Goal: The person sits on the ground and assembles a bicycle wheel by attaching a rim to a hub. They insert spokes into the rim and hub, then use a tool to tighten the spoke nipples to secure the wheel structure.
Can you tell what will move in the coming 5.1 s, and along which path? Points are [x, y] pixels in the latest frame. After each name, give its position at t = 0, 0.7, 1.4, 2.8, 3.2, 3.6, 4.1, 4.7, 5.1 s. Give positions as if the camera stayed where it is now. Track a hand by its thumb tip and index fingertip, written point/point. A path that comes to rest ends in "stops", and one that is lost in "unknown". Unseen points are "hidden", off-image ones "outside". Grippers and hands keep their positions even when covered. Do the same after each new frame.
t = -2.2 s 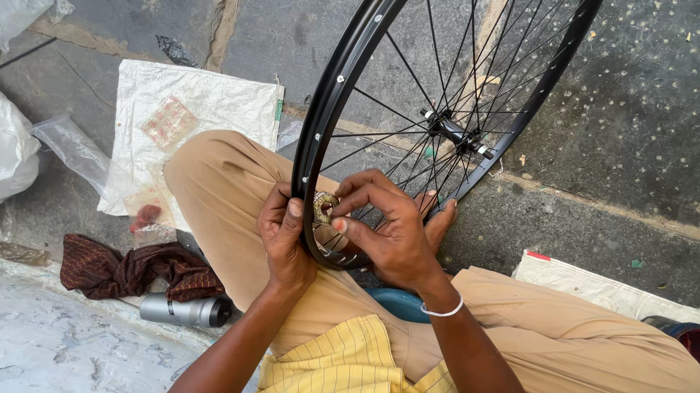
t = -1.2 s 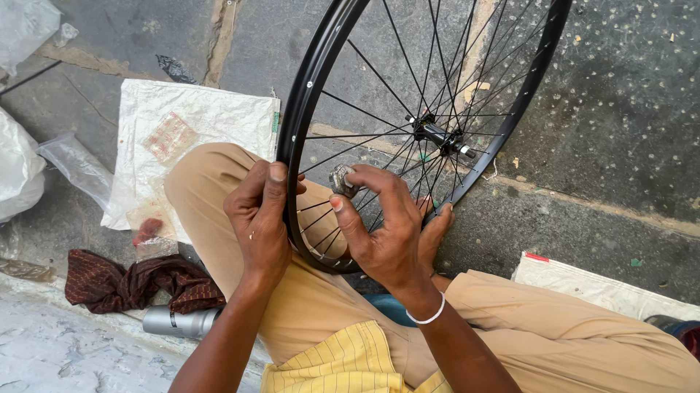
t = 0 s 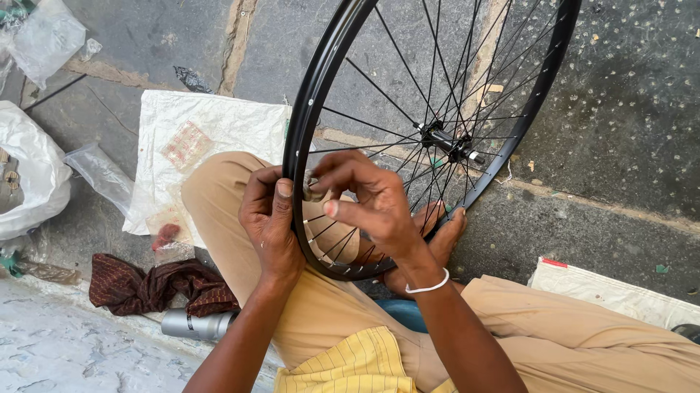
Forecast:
round metal spoke wrench: [313, 189] [314, 192] [311, 185] [318, 202] [315, 199] [318, 199] [313, 199] [332, 185] [313, 202]
left hand: [282, 181]/[288, 173] [282, 183]/[288, 176] [282, 184]/[290, 179] [286, 197]/[301, 192] [285, 197]/[300, 192] [286, 195]/[299, 190] [284, 196]/[298, 191] [289, 195]/[305, 214] [282, 198]/[291, 197]
right hand: [308, 210]/[304, 171] [312, 206]/[306, 170] [311, 205]/[309, 185] [323, 215]/[318, 175] [318, 221]/[319, 189] [318, 217]/[318, 195] [319, 221]/[327, 205] [331, 207]/[335, 178] [321, 221]/[317, 198]

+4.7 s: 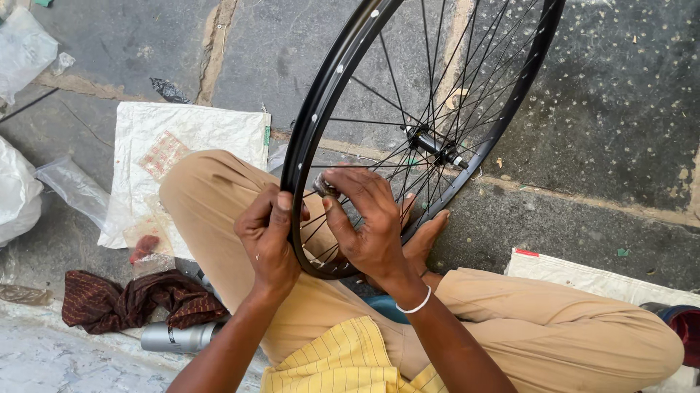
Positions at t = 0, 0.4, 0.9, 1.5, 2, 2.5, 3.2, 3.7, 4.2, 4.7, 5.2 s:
round metal spoke wrench: [325, 186] [306, 202] [307, 206] [306, 209] [305, 206] [305, 209] [316, 211] [315, 212] [311, 209] [319, 199] [303, 199]
left hand: [284, 195]/[298, 215] [276, 200]/[284, 199] [275, 205]/[282, 200] [276, 206]/[283, 200] [275, 207]/[283, 204] [266, 200]/[281, 194] [288, 206]/[298, 208] [283, 206]/[296, 203] [283, 204]/[297, 203] [265, 166]/[288, 184] [275, 197]/[282, 199]
right hand: [324, 207]/[328, 179] [314, 220]/[310, 198] [318, 213]/[314, 172] [311, 218]/[311, 194] [309, 225]/[301, 188] [304, 226]/[310, 202] [319, 229]/[320, 201] [330, 219]/[325, 175] [314, 231]/[311, 198] [323, 212]/[326, 197] [319, 227]/[311, 188]

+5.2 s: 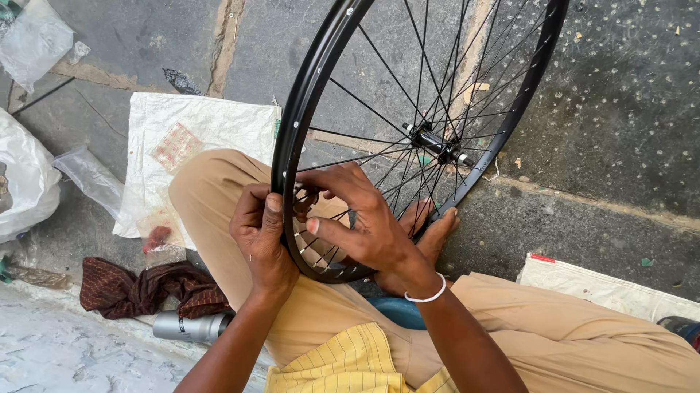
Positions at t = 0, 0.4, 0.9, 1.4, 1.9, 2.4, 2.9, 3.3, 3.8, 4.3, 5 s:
left hand: [274, 197]/[282, 198] [273, 198]/[282, 192] [276, 199]/[284, 194] [276, 196]/[287, 194] [267, 189]/[282, 176] [283, 200]/[308, 210] [280, 199]/[296, 199] [280, 196]/[289, 191] [280, 198]/[290, 195] [279, 199]/[292, 191] [280, 205]/[295, 214]
right hand: [319, 228]/[311, 187] [310, 224]/[303, 194] [313, 210]/[318, 180] [305, 215]/[298, 173] [302, 215]/[311, 195] [325, 227]/[323, 189] [316, 225]/[313, 193] [311, 225]/[310, 198] [324, 210]/[324, 181] [312, 223]/[304, 186] [316, 226]/[316, 186]

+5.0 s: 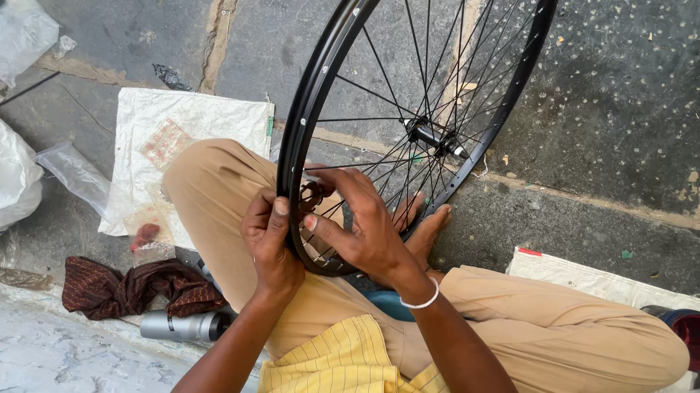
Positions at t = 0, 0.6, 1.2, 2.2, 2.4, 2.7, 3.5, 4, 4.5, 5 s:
round metal spoke wrench: [311, 195] [311, 198] [308, 199] [310, 203] [308, 205] [337, 180] [313, 202] stops
left hand: [279, 201]/[292, 210] [276, 201]/[284, 193] [279, 204]/[287, 196] [280, 205]/[288, 199] [278, 200]/[285, 192] [247, 135]/[288, 163] [282, 201]/[295, 197] stops
right hand: [314, 221]/[314, 182] [317, 216]/[316, 192] [311, 225]/[307, 192] [316, 212]/[310, 161] [308, 229]/[310, 196] [329, 190]/[343, 175] [319, 213]/[320, 178] [315, 225]/[317, 204] [320, 220]/[314, 167] [313, 227]/[313, 206]

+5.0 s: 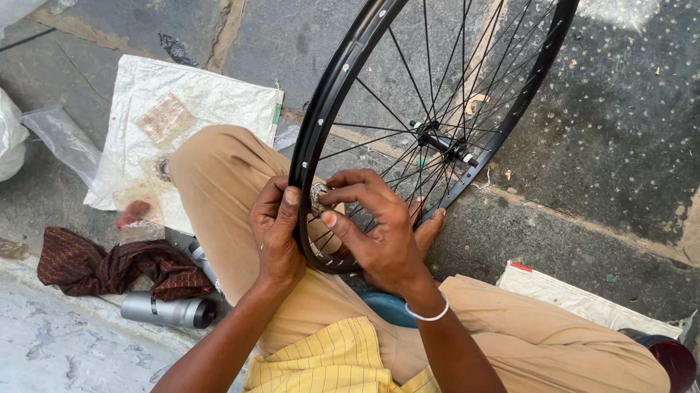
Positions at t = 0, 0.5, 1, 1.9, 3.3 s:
black spoked bicycle wheel: [441, 141] [436, 141] [453, 150] [447, 146] [445, 150]
round metal spoke wrench: [319, 196] [347, 177] [324, 188] [316, 188] [329, 200]
left hand: [287, 192]/[299, 191] [283, 148]/[293, 182] [292, 182]/[295, 184] [289, 181]/[295, 182] [293, 184]/[313, 204]
right hand: [321, 222]/[322, 201] [333, 195]/[357, 169] [326, 206]/[325, 181] [319, 203]/[316, 158] [332, 217]/[335, 177]

